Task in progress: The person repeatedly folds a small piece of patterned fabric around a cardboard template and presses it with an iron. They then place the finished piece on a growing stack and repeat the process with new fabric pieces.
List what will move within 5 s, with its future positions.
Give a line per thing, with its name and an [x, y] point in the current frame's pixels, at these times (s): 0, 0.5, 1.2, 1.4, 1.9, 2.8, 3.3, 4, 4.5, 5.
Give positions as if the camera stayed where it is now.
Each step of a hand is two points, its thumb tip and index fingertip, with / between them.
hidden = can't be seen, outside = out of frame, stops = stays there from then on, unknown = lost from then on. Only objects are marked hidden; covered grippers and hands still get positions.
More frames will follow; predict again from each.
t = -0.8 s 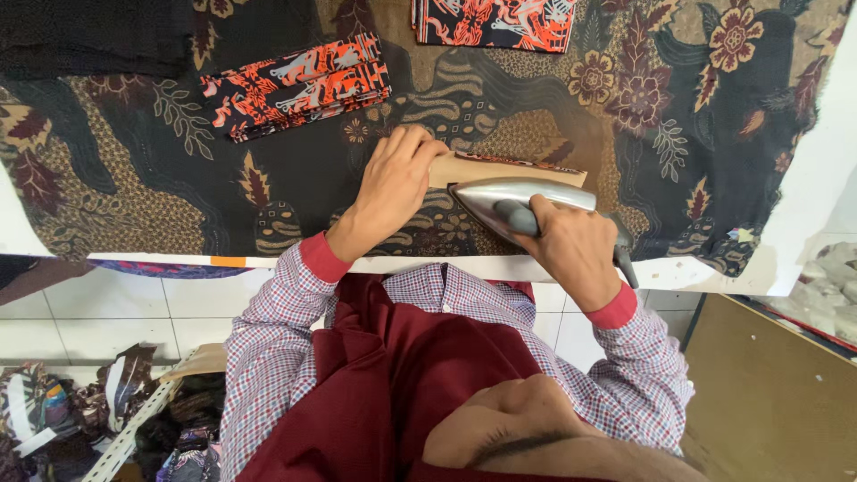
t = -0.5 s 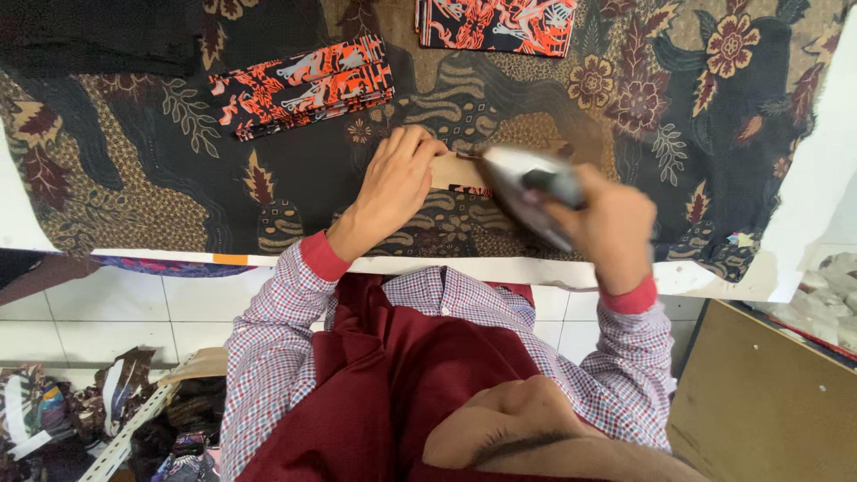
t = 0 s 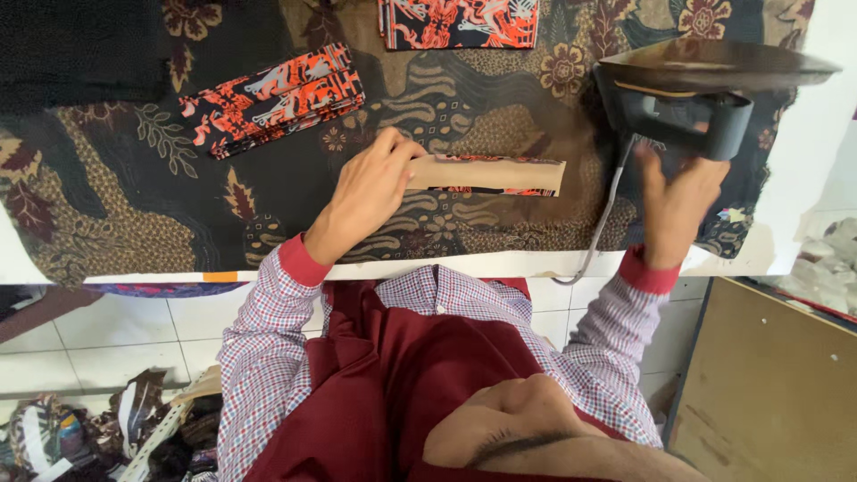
steel clothes iron with grey handle: [694, 96] [699, 100] [699, 100] [699, 100] [699, 100] [699, 100] [699, 100] [699, 100] [695, 105] [596, 190]
long tan cardboard template: [462, 174] [415, 175] [268, 186] stops
orange and black patterned fabric strip: [493, 190] [493, 194] [494, 177] [493, 178] [503, 172] [509, 167] [506, 167] [519, 165] stops
left hand: [411, 169]/[421, 153] [353, 169]/[367, 153] [457, 221]/[467, 208] [460, 211]/[467, 202] [473, 195]/[479, 181] [477, 169]/[481, 154] [476, 166]/[480, 153] [495, 175]/[512, 166] [492, 175]/[510, 167] [489, 171]/[506, 155]
right hand: [648, 144]/[680, 140] [532, 205]/[542, 197] [531, 214]/[525, 196] [529, 210]/[527, 194] [516, 208]/[531, 170] [545, 181]/[550, 180] [539, 179]/[552, 184] [536, 175]/[552, 183] [672, 134]/[688, 131] [574, 216]/[598, 192]

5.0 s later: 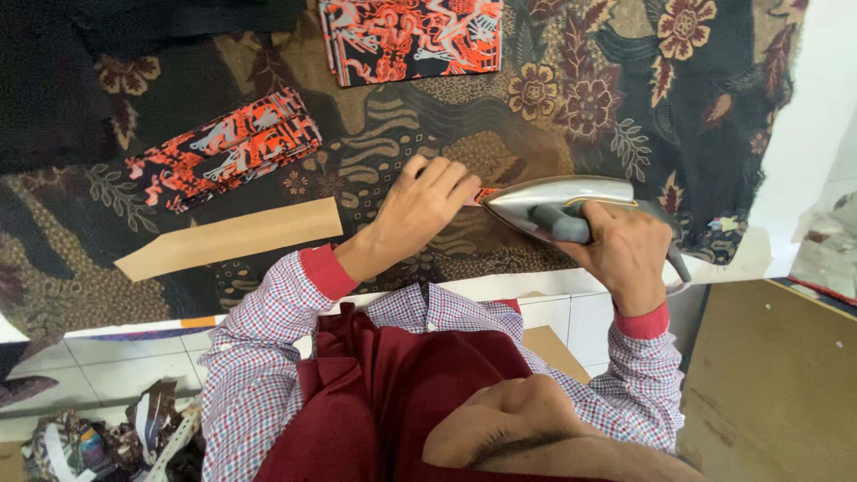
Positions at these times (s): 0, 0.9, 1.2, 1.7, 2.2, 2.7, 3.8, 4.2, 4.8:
steel clothes iron with grey handle: [570, 210] [563, 204] [560, 201] [558, 201] [498, 196] [467, 192] [560, 209] [725, 106] [700, 67]
orange and black patterned fabric strip: [479, 195] [435, 193] [429, 190] [429, 190] [410, 189] hidden [438, 191] stops
left hand: [456, 198]/[472, 180] [407, 196]/[398, 192] [404, 192]/[387, 192] [401, 188]/[384, 188] [396, 187]/[382, 182] [366, 200]/[374, 183] [392, 190]/[385, 180] [402, 186]/[404, 167] [415, 185]/[413, 174]
right hand: [552, 235]/[575, 210] [550, 228]/[575, 210] [556, 235]/[576, 207] [552, 234]/[575, 211] [486, 230]/[509, 208] [440, 225]/[471, 204] [531, 214]/[572, 199] [718, 135]/[718, 105] [490, 206]/[492, 169]

